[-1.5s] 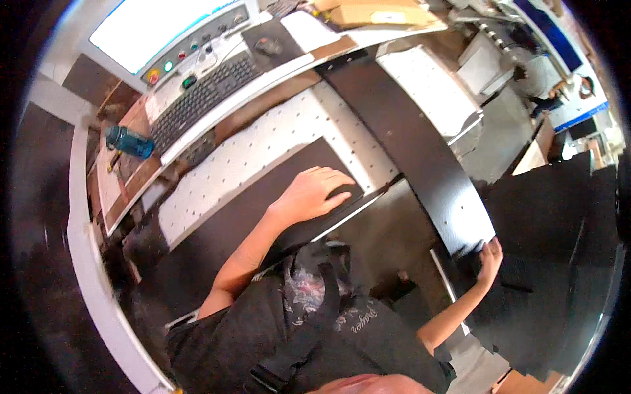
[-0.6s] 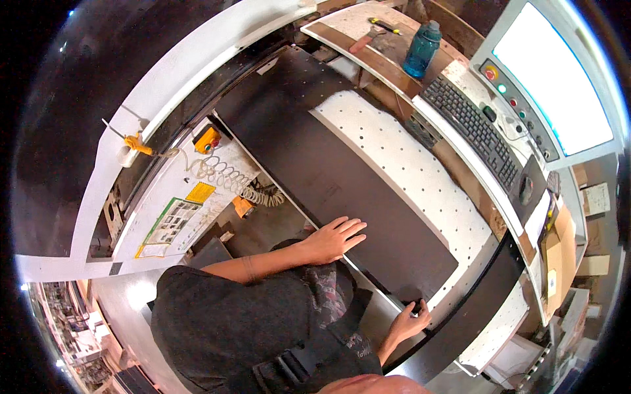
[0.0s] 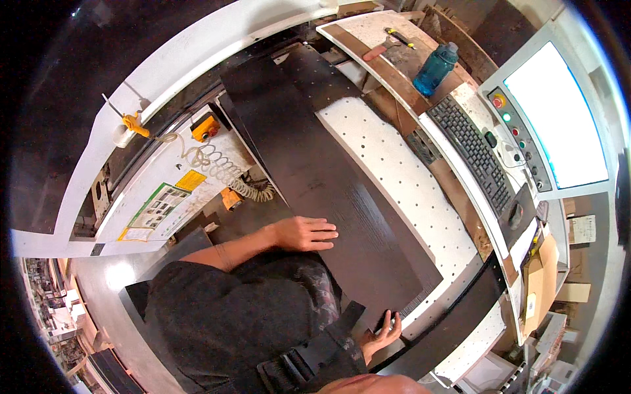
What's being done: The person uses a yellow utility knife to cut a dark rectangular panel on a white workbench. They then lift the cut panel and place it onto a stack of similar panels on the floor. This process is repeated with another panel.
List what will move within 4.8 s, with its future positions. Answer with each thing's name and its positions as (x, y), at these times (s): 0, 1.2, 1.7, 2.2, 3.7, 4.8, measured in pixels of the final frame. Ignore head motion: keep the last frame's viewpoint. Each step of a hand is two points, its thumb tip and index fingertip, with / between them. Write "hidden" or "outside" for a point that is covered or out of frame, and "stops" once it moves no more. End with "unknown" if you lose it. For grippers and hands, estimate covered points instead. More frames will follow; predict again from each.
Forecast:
long black wood panel: (320, 197) (360, 156) (337, 128) (354, 108) (346, 112) (346, 101)
left hand: (320, 245)/(332, 244) (322, 177)/(316, 178) (298, 123)/(287, 114) (320, 113)/(308, 99) (314, 109)/(291, 86) (322, 113)/(307, 97)
right hand: (378, 320)/(391, 313) (464, 306)/(463, 306) (422, 223)/(425, 224) (441, 213)/(455, 208) (399, 201)/(413, 186) (397, 197)/(417, 181)

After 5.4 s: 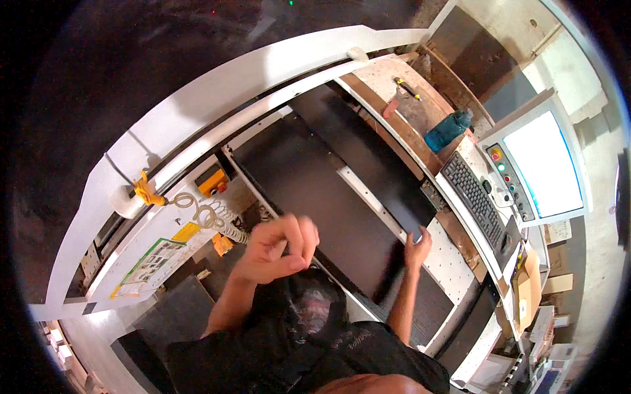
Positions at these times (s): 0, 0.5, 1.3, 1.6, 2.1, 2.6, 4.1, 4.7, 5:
long black wood panel: (363, 148) (343, 131) (343, 131) (343, 131) (343, 131) (343, 131) hidden hidden hidden
bundle of drilled black panels: (470, 330) (470, 330) (470, 330) (470, 330) (470, 330) (440, 351) (433, 346) (431, 352) (436, 351)
left hand: (298, 277)/(299, 260) outside unknown
right hand: (407, 233)/(416, 228) (357, 219)/(359, 213) (364, 216)/(367, 211) (385, 235)/(385, 229) (423, 393)/(430, 393) outside outside outside outside

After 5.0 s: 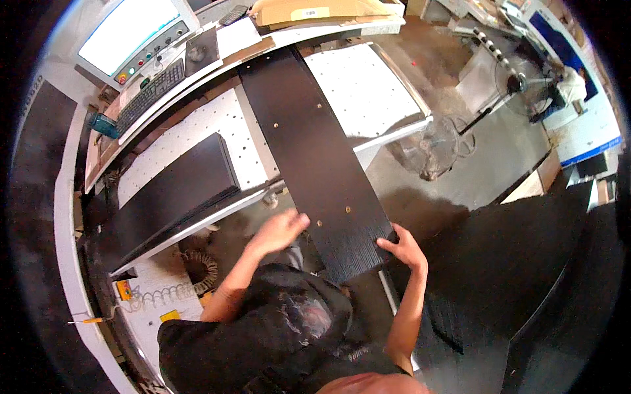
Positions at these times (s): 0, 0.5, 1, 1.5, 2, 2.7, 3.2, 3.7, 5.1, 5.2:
bundle of drilled black panels: (311, 153) (302, 132) (298, 116) (276, 110) (298, 121) (324, 158) (326, 158) (326, 194) (307, 255) (306, 260)
left hand: (303, 221)/(297, 214) (273, 125)/(260, 123) (277, 117)/(267, 114) (280, 116)/(269, 112) (284, 118)/(274, 113) (301, 183)/(289, 168) (303, 175)/(292, 156) (287, 110)/(279, 92) (322, 98)/(301, 97) (327, 102)/(302, 99)
right hand: (377, 242)/(383, 224) (329, 132)/(346, 118) (322, 106)/(328, 97) (325, 99)/(332, 95) (335, 149)/(348, 128) (365, 244)/(374, 247) (366, 233)/(368, 236) (359, 298)/(362, 294) (325, 362)/(310, 358) (321, 366)/(307, 361)

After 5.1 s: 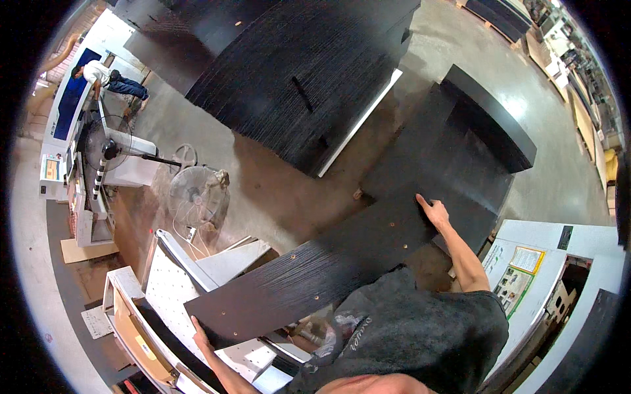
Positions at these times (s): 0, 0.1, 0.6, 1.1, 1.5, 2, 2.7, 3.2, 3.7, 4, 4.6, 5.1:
bundle of drilled black panels: (311, 276) (316, 274) (300, 238) (301, 161) (247, 108) (168, 66) (121, 61) (91, 66) (89, 52) (102, 30) outside outside
left hand: (190, 315)/(203, 325) (190, 311)/(203, 325) (118, 280)/(122, 291) (136, 233)/(155, 240) (177, 199)/(199, 198) (174, 194)/(195, 190) (90, 196)/(103, 198) (44, 201)/(54, 206) (38, 154)/(48, 158) (54, 109)/(61, 110) (95, 36)/(104, 26) (113, 24)/(114, 16)
right hand: (419, 196)/(428, 207) (428, 196)/(434, 207) (440, 181)/(436, 196) (513, 78)/(509, 94) unknown

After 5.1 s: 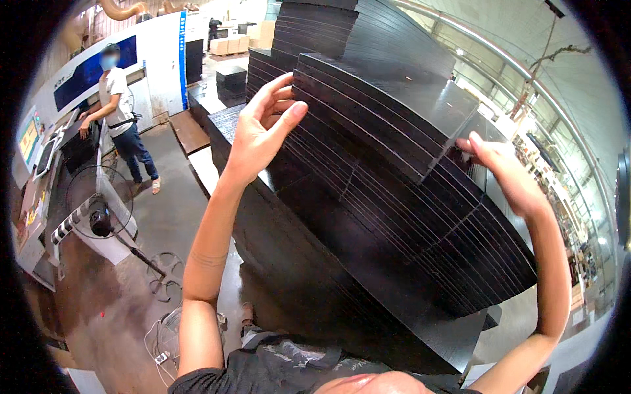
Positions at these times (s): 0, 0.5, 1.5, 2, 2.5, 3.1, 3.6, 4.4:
bundle of drilled black panels: (394, 106) (415, 114) (440, 120) (441, 117) (442, 114) (462, 127) (424, 96) (424, 96)
left hand: (301, 108)/(294, 83) (341, 123)/(330, 80) (368, 108)/(341, 48) (364, 103)/(325, 47) (368, 98)/(326, 46) (319, 35)/(315, 45) outside/(312, 2) (314, 1)/(307, 13)
right hand: (475, 139)/(461, 147) (437, 209)/(467, 182) (467, 185)/(484, 190) (471, 191)/(480, 192) (470, 181)/(486, 196) (498, 143)/(494, 162) (428, 13)/(458, 48) outside/(413, 27)

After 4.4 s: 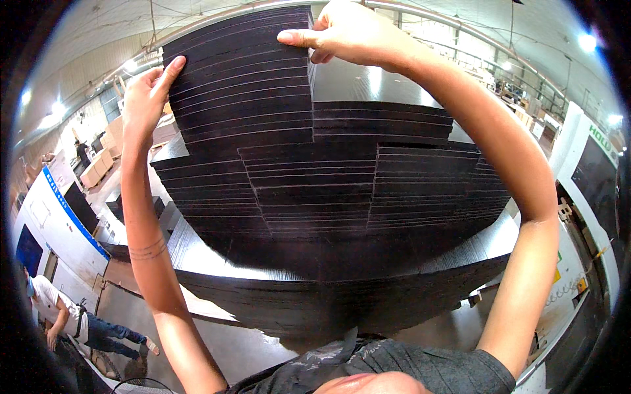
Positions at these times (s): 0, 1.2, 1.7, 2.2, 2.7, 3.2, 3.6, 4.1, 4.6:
left hand: (181, 62)/(174, 83) (175, 98)/(177, 106) (153, 104)/(161, 96) (336, 328)/(339, 305) (464, 343)/(460, 334) (428, 332)/(421, 329) (476, 313)/(471, 312) (538, 303)/(533, 306) (595, 255)/(595, 253)
right hand: (279, 9)/(332, 35) (416, 87)/(413, 88) (416, 76)/(409, 81) (553, 296)/(559, 286) outside outside (543, 373)/(546, 377) (557, 359)/(561, 365) (556, 365)/(550, 379)

